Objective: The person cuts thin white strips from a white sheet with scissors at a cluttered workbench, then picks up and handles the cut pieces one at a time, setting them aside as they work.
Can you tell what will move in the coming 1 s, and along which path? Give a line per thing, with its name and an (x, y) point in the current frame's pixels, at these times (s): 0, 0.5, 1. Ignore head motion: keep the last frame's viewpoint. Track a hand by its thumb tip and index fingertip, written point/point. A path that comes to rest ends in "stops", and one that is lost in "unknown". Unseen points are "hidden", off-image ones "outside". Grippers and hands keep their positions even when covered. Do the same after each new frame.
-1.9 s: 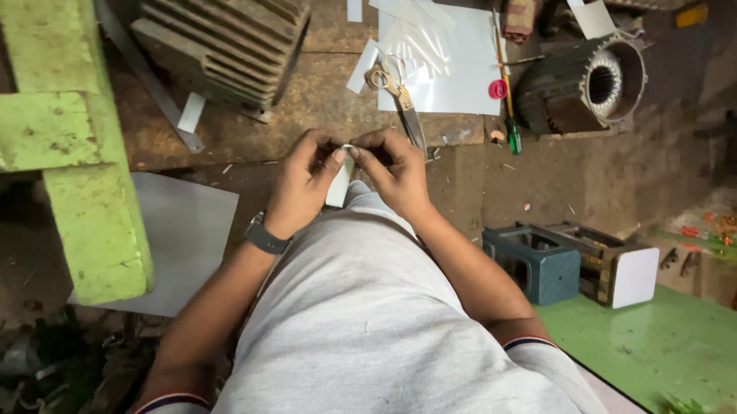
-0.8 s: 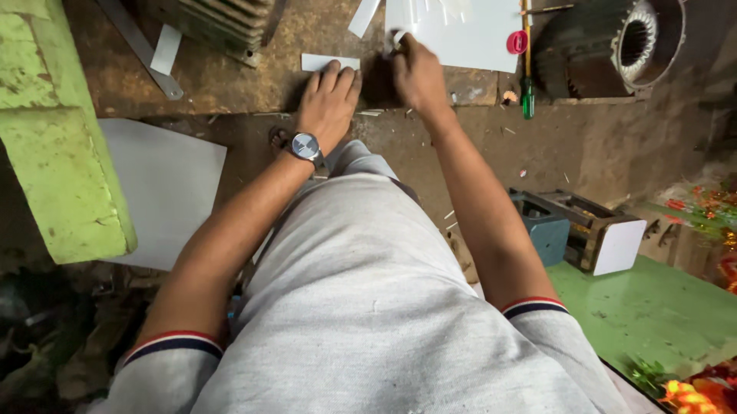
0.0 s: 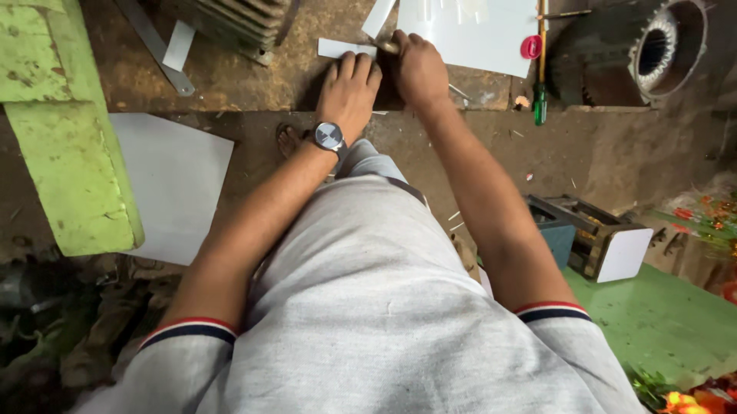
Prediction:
brass-handled scissors: (412, 62) (418, 92) (424, 81)
thin white strip: (347, 49) (386, 89) hidden
left hand: (375, 77)/(380, 57) (395, 120)/(399, 110) (389, 49)/(388, 40)
right hand: (389, 47)/(391, 34) (391, 70)/(391, 65) (398, 51)/(412, 34)

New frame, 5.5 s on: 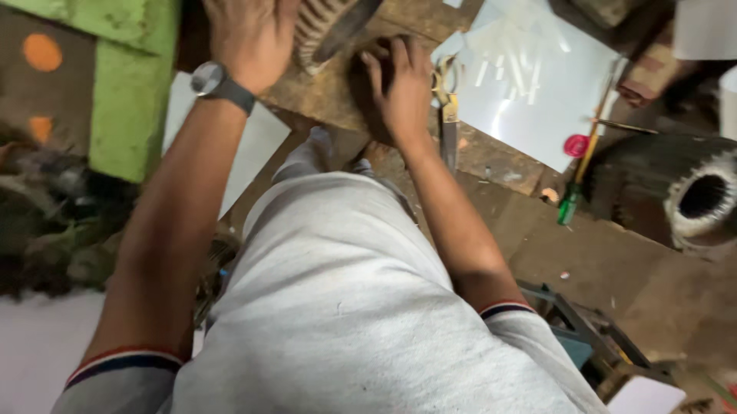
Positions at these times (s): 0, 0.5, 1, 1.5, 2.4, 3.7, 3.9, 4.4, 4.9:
rusty finned motor housing: hidden hidden (314, 1) outside outside stops
thin white strip: (446, 48) (446, 48) (404, 87) (394, 108) (346, 103) (386, 111) (365, 116) (358, 130) (356, 143)
right hand: (366, 56)/(388, 38) (374, 129)/(393, 90) (391, 144)/(391, 117) (399, 150)/(389, 134) (351, 119)/(355, 106) (390, 124)/(399, 126) (395, 126)/(404, 113) (374, 138)/(384, 128) (370, 142)/(380, 145)

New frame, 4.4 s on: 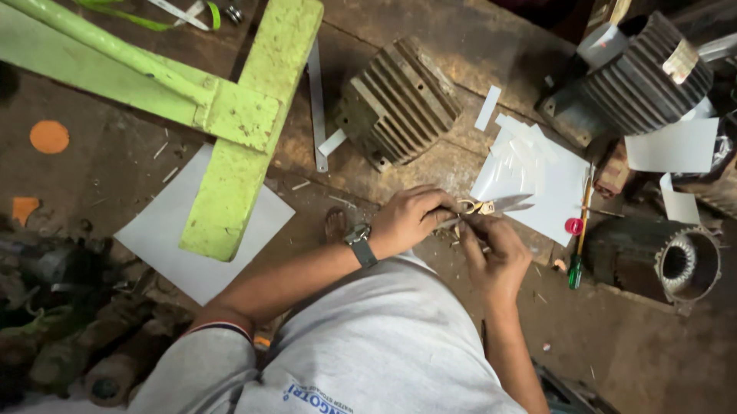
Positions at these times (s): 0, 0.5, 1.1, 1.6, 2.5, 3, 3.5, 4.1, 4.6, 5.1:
brass-handled scissors: (488, 207) (488, 207) (488, 207) (489, 214) (472, 199) (489, 195) (490, 223) (471, 204) (468, 201) (479, 192)
thin white strip: (451, 221) (450, 230) (460, 229) (422, 174) (439, 178) (437, 172) (468, 199) (437, 180) stops
left hand: (449, 214)/(453, 207) (447, 217)/(454, 212) (461, 227)/(458, 218) (466, 199)/(465, 195) (447, 206)/(461, 190) (461, 198)/(472, 195) (471, 202)/(464, 189) (452, 208)/(458, 195) (445, 210)/(461, 190) (452, 206)/(462, 202)
right hand: (465, 226)/(473, 220) (462, 230)/(470, 231) (466, 240)/(471, 235) (480, 229)/(485, 200) (462, 192)/(469, 188) (472, 177)/(475, 185) (468, 201)/(472, 200) (463, 195)/(474, 190) (456, 190)/(468, 193) (472, 185)/(483, 175)

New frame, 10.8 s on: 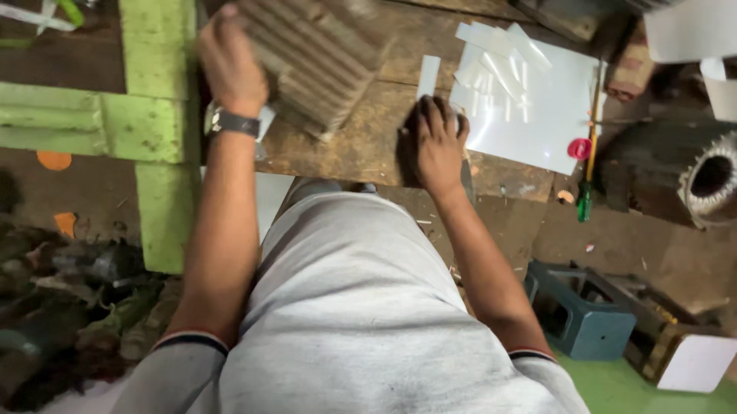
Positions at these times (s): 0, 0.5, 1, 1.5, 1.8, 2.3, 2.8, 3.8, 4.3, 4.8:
rusty finned motor housing: (309, 55) outside (350, 7) (331, 46) (320, 50) (315, 73) stops
thin white strip: (427, 79) (424, 71) (425, 72) (414, 101) (408, 147) (432, 178) (438, 205) (430, 195) (404, 189) (399, 195)
left hand: (232, 5)/(232, 8) outside unknown
right hand: (403, 126)/(420, 99) (402, 109)/(412, 86) (403, 107)/(412, 86) (400, 140)/(407, 123) (405, 186)/(407, 168) (442, 183)/(448, 177) (454, 223)/(458, 214) (438, 199)/(441, 194) (429, 195)/(432, 181) (407, 208)/(411, 199)

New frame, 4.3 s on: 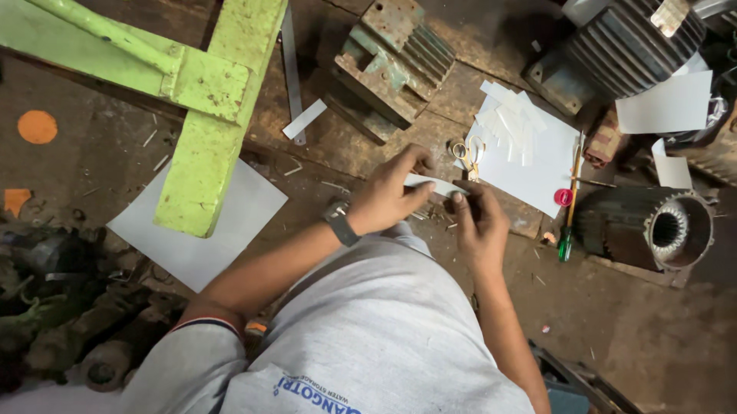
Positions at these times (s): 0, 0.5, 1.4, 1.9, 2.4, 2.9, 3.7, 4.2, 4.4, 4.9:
brass-handled scissors: (472, 170) (472, 170) (472, 170) (473, 177) (458, 186) (461, 181) (484, 183) (478, 187) (469, 167) (461, 189)
thin white strip: (435, 186) (435, 186) (445, 201) (405, 138) (416, 153) (415, 150) (459, 176) (424, 154) (410, 145) (413, 150)
left hand: (432, 193)/(433, 166) (428, 184)/(431, 176) (441, 196)/(435, 184) (453, 155)/(456, 149) (433, 176)/(443, 157) (430, 180)/(436, 164) (457, 193)/(456, 179) (456, 151)/(456, 143) (443, 162)/(440, 155) (426, 179)/(441, 161)
right hand: (455, 196)/(458, 186) (441, 197)/(446, 189) (445, 209)/(452, 206) (466, 159)/(490, 145) (448, 165)/(451, 148) (443, 166)/(441, 148) (464, 165)/(467, 164) (466, 161)/(471, 159) (463, 161)/(473, 149) (441, 161)/(448, 153)

